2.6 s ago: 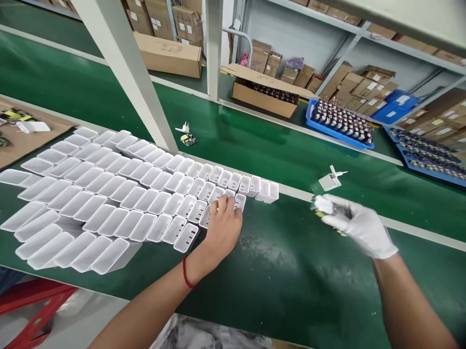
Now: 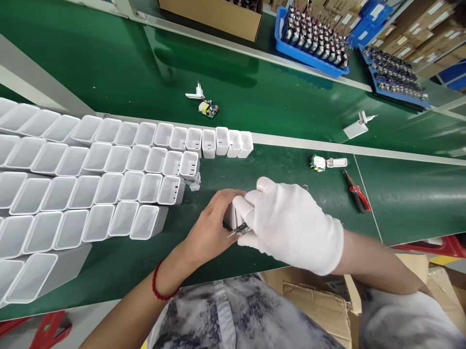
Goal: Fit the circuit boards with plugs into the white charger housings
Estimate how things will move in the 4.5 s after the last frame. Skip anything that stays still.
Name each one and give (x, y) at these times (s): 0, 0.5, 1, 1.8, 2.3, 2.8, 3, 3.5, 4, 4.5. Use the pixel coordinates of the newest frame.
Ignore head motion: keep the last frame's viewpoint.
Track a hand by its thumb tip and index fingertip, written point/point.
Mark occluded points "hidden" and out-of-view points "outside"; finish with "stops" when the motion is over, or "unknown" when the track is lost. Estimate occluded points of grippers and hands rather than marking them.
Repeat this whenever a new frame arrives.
circuit board with plug: (240, 216) (239, 210) (228, 211) stops
black tweezers: (240, 230) (253, 217) (255, 215) (258, 210) (263, 224) (260, 235) (258, 238) (259, 239) (251, 248) (258, 249)
left hand: (248, 223)/(243, 197) (247, 222)/(231, 195) (218, 212)/(229, 201) (223, 213)/(232, 205) stops
right hand: (240, 230)/(252, 210) (235, 225)/(234, 208) (235, 212)/(232, 204) (252, 204)/(245, 210) (258, 222)/(249, 219) (251, 232)/(239, 219) (250, 233)/(237, 216) (253, 234)/(243, 220) (247, 241)/(233, 224) (250, 239)/(238, 233)

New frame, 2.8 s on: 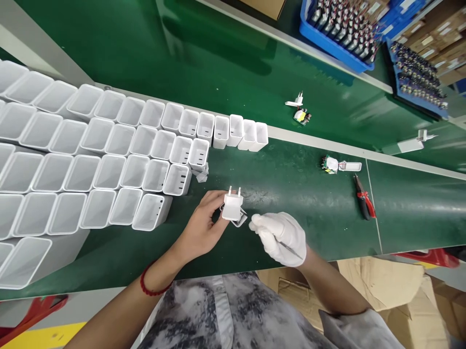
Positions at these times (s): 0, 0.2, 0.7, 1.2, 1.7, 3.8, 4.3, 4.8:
white charger housing: (237, 217) (238, 217) (238, 217) (237, 216) (237, 215) (387, 111) stops
circuit board with plug: (233, 208) (233, 208) (234, 209) (234, 209) (235, 210) (421, 112) stops
circuit board with plug: (302, 115) (302, 115) (302, 115) (302, 115) (302, 115) (381, 123) (388, 131) (399, 130)
black tweezers: (275, 238) (273, 241) (274, 242) (265, 251) (271, 252) hidden hidden hidden
right hand: (263, 233)/(254, 218) (261, 234)/(253, 216) (265, 235)/(258, 221) (258, 242)/(248, 223) (263, 240)/(250, 233) (367, 123)/(370, 121) (379, 131)/(392, 123) (411, 134)/(380, 121)

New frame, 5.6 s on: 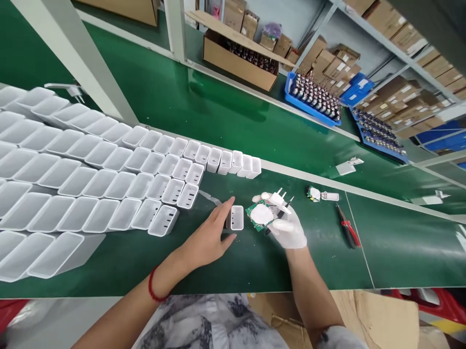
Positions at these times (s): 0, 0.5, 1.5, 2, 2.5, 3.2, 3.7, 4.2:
white charger housing: (235, 218) (242, 217) (246, 213) stops
circuit board with plug: (261, 214) (267, 203) (259, 206) hidden hidden (259, 200) (258, 201) (254, 207)
black tweezers: (280, 213) (284, 204) (289, 218) hidden hidden (282, 231) (279, 231) (282, 228)
left hand: (233, 232)/(236, 201) (241, 223)/(245, 209) (252, 221)/(255, 199) (250, 217)/(256, 201) (250, 220)/(258, 201) (250, 220)/(258, 201) (249, 220)/(259, 201) (252, 224)/(258, 202)
right hand: (274, 222)/(266, 196) (278, 207)/(272, 184) (269, 214)/(268, 196) unknown

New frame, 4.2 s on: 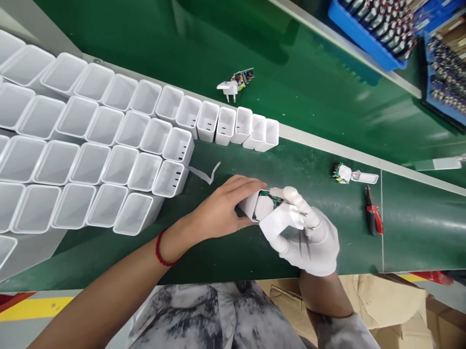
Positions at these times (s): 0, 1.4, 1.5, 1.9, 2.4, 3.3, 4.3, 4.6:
white charger housing: (250, 206) (283, 206) (284, 206) (292, 206) (293, 210) (335, 175) outside outside
circuit board with plug: (265, 207) (285, 195) (285, 195) (294, 196) (292, 200) (357, 149) outside outside
circuit board with plug: (241, 80) (241, 80) (241, 80) (241, 80) (241, 80) (241, 80) (380, 127) (355, 143)
black tweezers: (306, 238) (266, 193) (267, 193) (260, 193) (265, 194) (308, 207) hidden hidden
left hand: (259, 218)/(270, 190) (244, 192)/(251, 180) (244, 191)/(251, 180) (245, 191)/(253, 180) (244, 192)/(250, 178) (241, 190)/(249, 184) (242, 189)/(251, 184) (245, 191)/(256, 182)
right hand: (268, 226)/(287, 186) (258, 194)/(244, 172) (257, 194)/(245, 171) (255, 198)/(242, 175) (253, 198)/(239, 190) (323, 167)/(299, 170) (376, 114)/(380, 115) unknown

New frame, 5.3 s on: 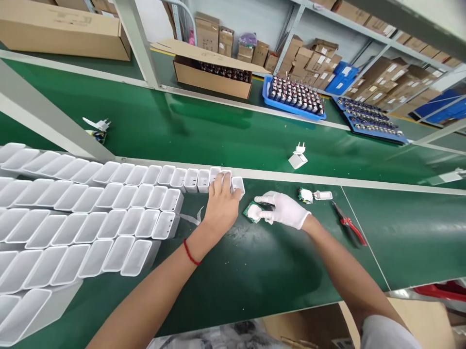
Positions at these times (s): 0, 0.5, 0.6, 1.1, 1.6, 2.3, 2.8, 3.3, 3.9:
white charger housing: (237, 185) (219, 224) (219, 224) (213, 222) (204, 228) (211, 229) stops
circuit board with plug: (254, 212) (254, 212) (254, 211) (224, 212) (217, 213) (215, 222) (216, 228) stops
black tweezers: hidden hidden hidden (255, 210) (251, 214) (248, 229) (240, 244) (235, 251) (234, 252)
left hand: (233, 198)/(237, 197) (223, 232)/(224, 221) (223, 233)/(221, 210) (218, 233)/(211, 208) (223, 237)/(209, 222) (227, 249)/(219, 214) (226, 244)/(222, 215) (225, 240)/(223, 214) (224, 239)/(224, 214)
right hand: (258, 214)/(255, 200) (257, 224)/(263, 207) (259, 222)/(261, 208) (239, 225)/(237, 195) (236, 231)/(233, 197) (234, 237)/(225, 205) (230, 242)/(224, 217) (232, 241)/(225, 220) (231, 242)/(227, 225)

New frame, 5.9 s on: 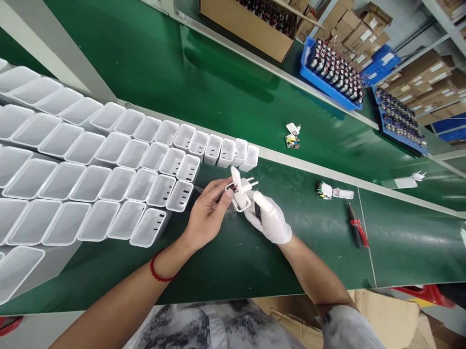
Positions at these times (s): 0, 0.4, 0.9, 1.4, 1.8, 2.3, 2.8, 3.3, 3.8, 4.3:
white charger housing: (240, 198) (251, 200) (301, 131) (356, 157) stops
circuit board with plug: (240, 189) (255, 193) (318, 119) (370, 145) stops
white charger housing: (251, 156) (251, 156) (251, 156) (251, 156) (250, 156) (254, 207) (242, 216) (248, 211) (244, 213) (243, 212)
circuit board with plug: (293, 141) (293, 141) (313, 145) (325, 148) (332, 150) (330, 187) (290, 223) (273, 221) (265, 222) (259, 216)
black tweezers: hidden (264, 201) hidden hidden hidden (317, 205) (295, 213) (290, 211) (284, 220) (280, 223)
left hand: (232, 193)/(236, 180) (237, 198)/(240, 185) (242, 208)/(248, 194) (239, 207)/(245, 197) (251, 183)/(255, 168) (248, 218)/(250, 223) (239, 227)/(239, 190) (247, 218)/(249, 195) (245, 225)/(246, 199) (243, 220)/(249, 198)

